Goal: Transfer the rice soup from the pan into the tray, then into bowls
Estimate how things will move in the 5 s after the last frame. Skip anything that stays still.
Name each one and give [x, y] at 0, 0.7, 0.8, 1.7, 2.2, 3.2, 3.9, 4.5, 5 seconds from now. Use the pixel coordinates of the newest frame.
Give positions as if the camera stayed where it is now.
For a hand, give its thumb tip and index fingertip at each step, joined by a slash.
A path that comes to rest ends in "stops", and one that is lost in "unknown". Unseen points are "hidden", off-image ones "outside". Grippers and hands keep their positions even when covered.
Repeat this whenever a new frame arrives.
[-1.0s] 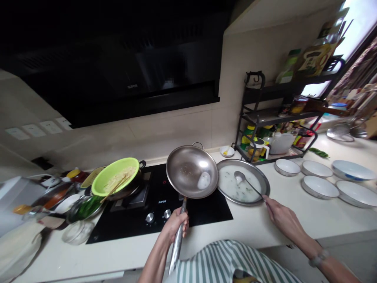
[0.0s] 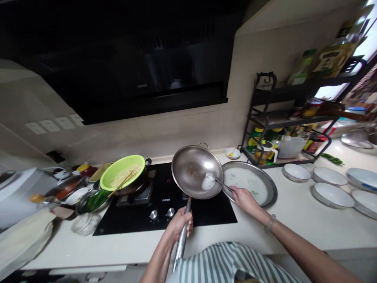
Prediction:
steel wok with long handle: [197, 172] [197, 172] [197, 172] [197, 172] [197, 172] [197, 172] [197, 173] [204, 173] [212, 173]
metal ladle: [220, 182] [224, 188] [224, 189] [254, 188] [223, 180] [230, 184] [255, 185] [227, 187] [246, 185]
left hand: [194, 217]/[190, 212] [195, 214]/[189, 212] [196, 215]/[189, 212] [195, 214]/[189, 212] [194, 217]/[190, 212] [195, 217]/[191, 213] [196, 220]/[190, 215] [201, 229]/[195, 222] [210, 227]/[202, 221]
right hand: [234, 192]/[228, 191] [240, 197]/[236, 194] [242, 197]/[237, 194] [276, 210]/[265, 202] [239, 195]/[230, 188] [249, 194]/[244, 190] [274, 206]/[265, 197] [245, 199]/[237, 196] [269, 198]/[261, 192]

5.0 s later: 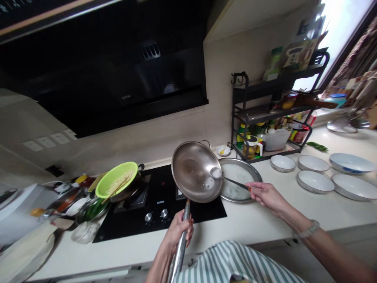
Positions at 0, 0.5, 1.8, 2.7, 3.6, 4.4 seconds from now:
steel wok with long handle: [197, 172] [205, 166] [228, 160] [223, 158] [191, 166] [180, 168]
metal ladle: [229, 180] [246, 178] [223, 179] [235, 188] [254, 186] hidden
left hand: [195, 222]/[189, 218] [203, 219]/[196, 215] [217, 215]/[213, 206] [214, 211]/[207, 205] [183, 201]/[183, 202] [169, 199]/[171, 202]
right hand: [249, 190]/[243, 186] [269, 196]/[259, 190] [248, 199]/[237, 191] [260, 208]/[249, 202] [271, 207]/[267, 204] unknown

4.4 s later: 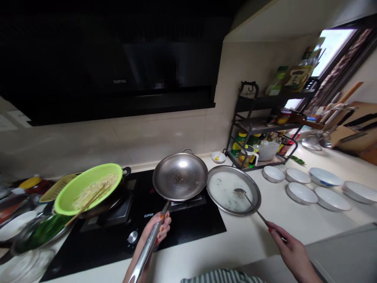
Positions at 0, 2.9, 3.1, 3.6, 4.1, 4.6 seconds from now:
steel wok with long handle: [180, 177] [192, 185] stops
metal ladle: hidden [245, 197] [245, 197] [251, 201] [269, 207] [276, 208]
round steel tray: [233, 190] [231, 189] [228, 186] [234, 189] [250, 192] [257, 194]
left hand: [163, 214]/[166, 217] [229, 207]/[231, 211] [228, 202]/[228, 203] [237, 208]/[234, 204] [248, 211]/[247, 207] [250, 216]/[253, 218]

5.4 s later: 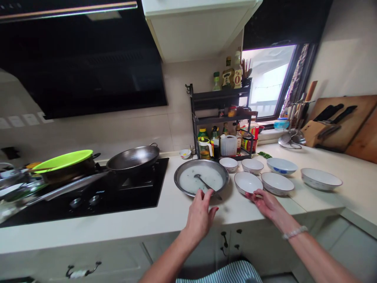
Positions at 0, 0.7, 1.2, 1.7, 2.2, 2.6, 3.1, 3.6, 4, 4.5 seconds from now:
metal ladle: [205, 184] [188, 171] [191, 175] [193, 171] [198, 168] [203, 173] [192, 174] [193, 175] [193, 174] [200, 168]
white ceramic bowl: [248, 184] [248, 192] [242, 183] [244, 183] [243, 182] [243, 183] [244, 182] [245, 182] [243, 183] [241, 182]
left hand: [212, 208]/[212, 192] [183, 170]/[186, 172] [179, 172]/[183, 173] [187, 178]/[193, 175] [196, 166]/[199, 166] [200, 173]/[205, 176] [186, 169]/[188, 171] [180, 168]/[185, 169] [177, 167]/[182, 167] [182, 163]/[188, 161]
right hand: [251, 193]/[255, 187] [255, 195]/[257, 195] [250, 183]/[251, 181] [252, 184]/[252, 182] [251, 184]/[252, 181] [251, 185]/[251, 181] [251, 185]/[252, 182] [254, 184]/[254, 184] [252, 183]/[253, 185] [249, 182]/[250, 183]

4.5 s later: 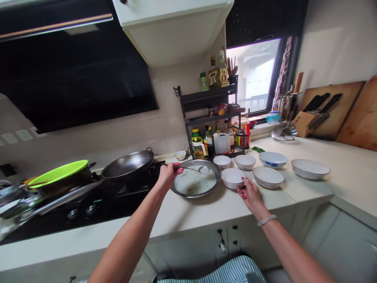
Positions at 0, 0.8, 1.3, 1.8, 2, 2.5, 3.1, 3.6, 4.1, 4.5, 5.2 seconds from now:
metal ladle: [193, 169] [203, 165] [217, 168] [211, 168] [192, 168] [187, 176] [186, 174] [190, 172] [206, 166] [219, 170] [208, 165]
left hand: [174, 165]/[180, 163] [187, 160]/[191, 159] [213, 168]/[216, 168] [193, 166]/[199, 166] [178, 166]/[182, 165] [178, 173]/[181, 173] [171, 171]/[175, 169] [174, 169]/[178, 167] [189, 161]/[195, 160] [212, 170]/[215, 170] [193, 167]/[198, 166]

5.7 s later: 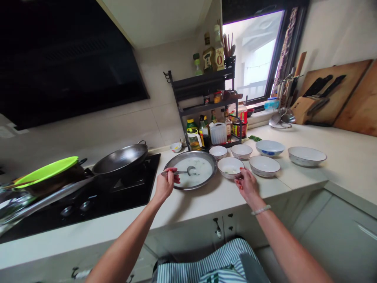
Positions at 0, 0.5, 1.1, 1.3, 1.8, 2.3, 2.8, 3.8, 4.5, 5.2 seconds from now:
metal ladle: [183, 171] [180, 171] [181, 169] [182, 168] [193, 160] [213, 162] [199, 160] [184, 170] [185, 167] [200, 157]
left hand: [174, 169]/[177, 171] [163, 169]/[168, 168] [164, 168]/[168, 166] [166, 167]/[171, 166] [176, 157]/[181, 156] [207, 163]/[210, 163] [182, 159]/[187, 159] [166, 168]/[171, 167] [167, 166]/[172, 165] [183, 153]/[188, 152]

